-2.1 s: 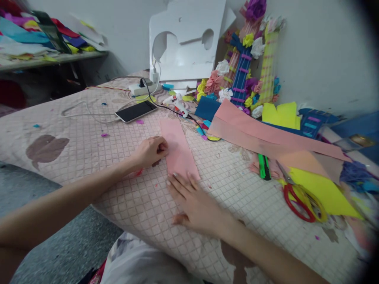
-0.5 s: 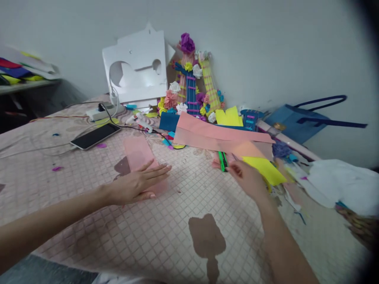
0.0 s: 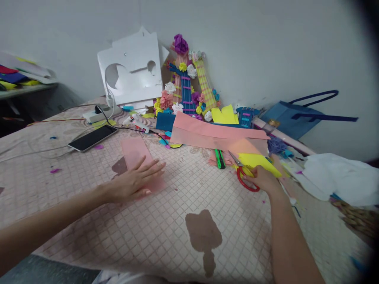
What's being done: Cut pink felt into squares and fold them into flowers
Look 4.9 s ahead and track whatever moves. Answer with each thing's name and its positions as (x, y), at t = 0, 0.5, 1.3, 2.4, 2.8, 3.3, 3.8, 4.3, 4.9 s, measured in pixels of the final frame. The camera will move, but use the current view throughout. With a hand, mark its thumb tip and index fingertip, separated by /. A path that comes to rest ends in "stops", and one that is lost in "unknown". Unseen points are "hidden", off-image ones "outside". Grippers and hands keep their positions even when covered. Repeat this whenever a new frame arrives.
red and yellow scissors: (245, 173) (252, 166) (210, 170) (205, 170) (205, 169) (206, 170) (206, 175) (196, 194) (196, 193)
folded pink felt strip: (139, 158) (139, 158) (140, 172) (164, 173) (168, 174) (168, 172) (165, 166) (158, 154) (160, 154)
left hand: (153, 197)/(166, 176) (150, 191)/(164, 171) (156, 190)/(161, 182) (184, 165)/(184, 166) (191, 167)/(190, 168) (180, 171)/(183, 169) (175, 164)/(181, 161) (168, 146)/(173, 141) (168, 144)/(172, 139)
right hand: (243, 176)/(251, 175) (250, 170)/(257, 169) (212, 176)/(204, 173) (193, 176)/(199, 172) (193, 179)/(198, 172) (194, 179)/(200, 173) (201, 177)/(200, 176) (209, 181)/(185, 200) (208, 179)/(184, 198)

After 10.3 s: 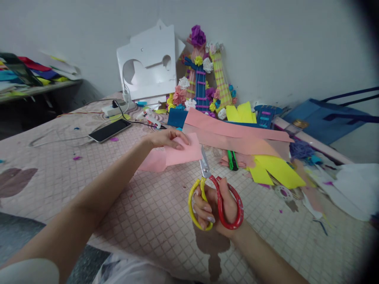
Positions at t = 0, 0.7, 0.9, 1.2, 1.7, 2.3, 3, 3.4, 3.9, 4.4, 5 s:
red and yellow scissors: (212, 192) (213, 190) (213, 191) (213, 191) (214, 190) (214, 189) (214, 189) (214, 189) (215, 188) (215, 187) (220, 183)
folded pink felt strip: (171, 155) (172, 156) (172, 157) (174, 159) stops
left hand: (182, 151)/(188, 145) (183, 152)/(188, 147) (183, 152)/(189, 148) (185, 155)/(191, 151) (184, 155)/(191, 151) (186, 158)/(193, 155) (187, 160)/(194, 157) (188, 160)/(194, 157) (187, 161)/(194, 158) (188, 163)/(195, 161) (185, 158)/(192, 154)
right hand: (222, 177)/(202, 195) (222, 176)/(204, 195) (222, 176)/(203, 196) (224, 175)/(203, 194) (223, 175)/(206, 194) (225, 174)/(205, 193) (226, 174)/(205, 193) (225, 174)/(204, 193) (225, 176)/(205, 192) (226, 175)/(207, 193) (228, 171)/(211, 186)

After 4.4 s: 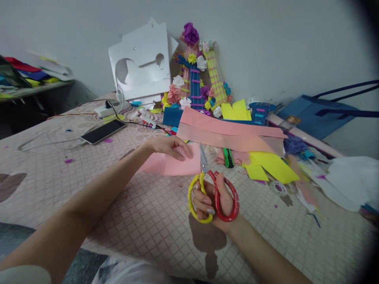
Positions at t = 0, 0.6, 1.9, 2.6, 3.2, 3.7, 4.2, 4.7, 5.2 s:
red and yellow scissors: (210, 185) (215, 180) (209, 177) stops
folded pink felt strip: (171, 163) (170, 161) (176, 155) (177, 175) (176, 178) (177, 177) (178, 177) (179, 182) (151, 182)
left hand: (183, 162)/(190, 159) (180, 157)/(187, 153) (189, 137)/(194, 123) (180, 150)/(186, 141) (180, 158)/(181, 150) (178, 155)/(181, 149) (177, 152)/(178, 155) (184, 161)/(185, 161) (164, 177)/(169, 175)
right hand: (221, 172)/(202, 191) (223, 169)/(206, 184) (206, 156)/(206, 143) (200, 158)/(196, 155) (198, 161)/(200, 153) (198, 162)/(197, 156) (202, 159)/(199, 161) (200, 157)/(201, 163) (184, 179)/(188, 182)

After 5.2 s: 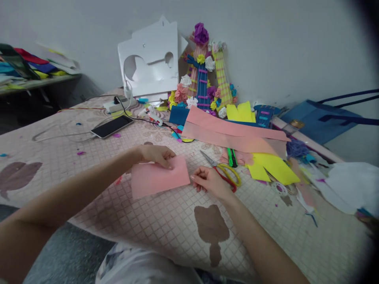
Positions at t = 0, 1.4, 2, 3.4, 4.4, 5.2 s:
left hand: (173, 172)/(177, 171) (174, 166)/(180, 167) (170, 172)/(181, 160) (161, 167)/(162, 161) (151, 188)/(159, 185) (172, 171)/(170, 167)
right hand: (191, 176)/(195, 178) (178, 201)/(178, 176) (179, 202)/(178, 177) (177, 163)/(178, 160) (190, 173)/(186, 171) (193, 168)/(190, 166)

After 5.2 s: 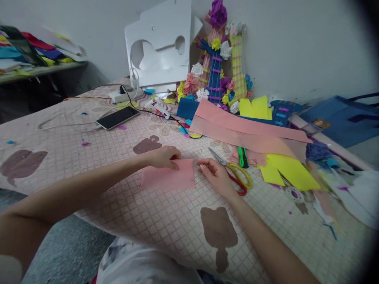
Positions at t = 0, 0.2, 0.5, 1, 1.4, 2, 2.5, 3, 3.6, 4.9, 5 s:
folded pink felt strip: (169, 175) (177, 169) (181, 168) stops
small pink felt square: hidden hidden hidden hidden (186, 164) (185, 165) (186, 163) (185, 162) (184, 143) (195, 135) (195, 135)
left hand: (178, 168)/(176, 163) (185, 160)/(180, 160) (189, 156)/(186, 160) (185, 157)/(183, 160) (185, 153)/(183, 158) (185, 159)/(185, 157) (187, 153)/(179, 159) (184, 152)/(176, 157) (180, 135)/(171, 140) (197, 155)/(190, 154) (197, 153)/(189, 152)
right hand: (201, 166)/(198, 164) (202, 164)/(199, 163) (201, 167)/(203, 171) (202, 169)/(202, 172) (203, 165)/(203, 172) (200, 169)/(202, 173) (202, 166)/(205, 173) (203, 167)/(206, 174) (203, 167)/(204, 174) (205, 166)/(205, 173) (209, 161)/(206, 171)

